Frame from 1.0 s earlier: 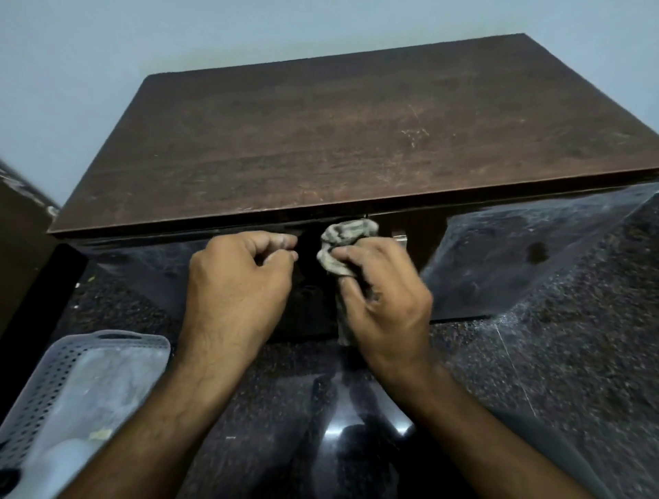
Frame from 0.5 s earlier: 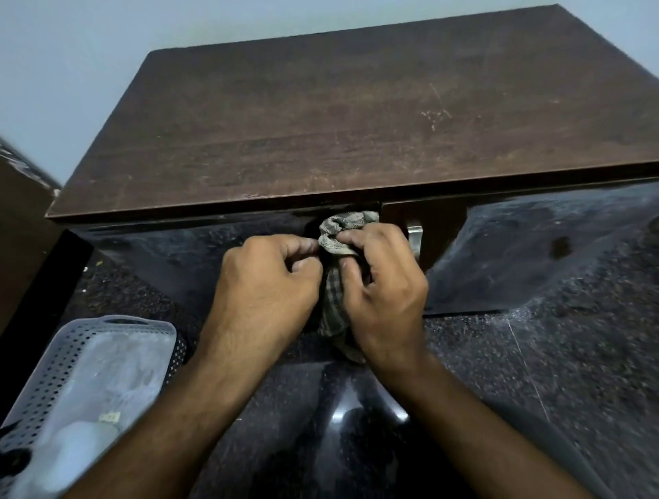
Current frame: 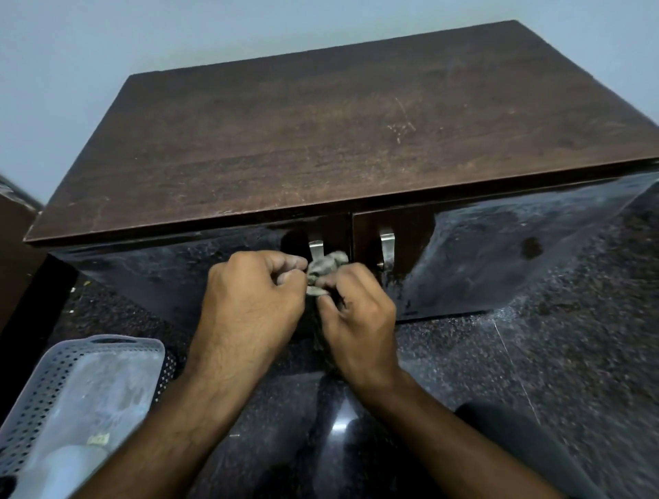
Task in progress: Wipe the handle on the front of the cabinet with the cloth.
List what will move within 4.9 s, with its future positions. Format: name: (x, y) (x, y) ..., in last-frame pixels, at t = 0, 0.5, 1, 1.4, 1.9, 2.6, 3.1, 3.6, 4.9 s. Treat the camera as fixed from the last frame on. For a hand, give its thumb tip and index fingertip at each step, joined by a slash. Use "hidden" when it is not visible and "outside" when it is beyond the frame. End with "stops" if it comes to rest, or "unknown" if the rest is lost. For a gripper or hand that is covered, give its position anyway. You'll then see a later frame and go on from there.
green checked cloth: (325, 272) (327, 269) (375, 275) (382, 286) (384, 287) (387, 297) (387, 298) (389, 338) (276, 319)
left hand: (291, 269)/(307, 260) (298, 267)/(324, 264) (346, 266)/(368, 251) (334, 262)/(357, 249) (348, 304)/(351, 288) (357, 368)/(337, 356) (383, 375)/(358, 353) (377, 343)/(366, 350) (294, 309)/(292, 323)
right hand: (329, 289)/(324, 284) (333, 288)/(327, 284) (404, 286)/(395, 278) (407, 287)/(404, 285) (416, 275)/(412, 270) (408, 275)/(407, 266) (401, 284)/(404, 279) (433, 282)/(424, 260) (294, 253)/(288, 255)

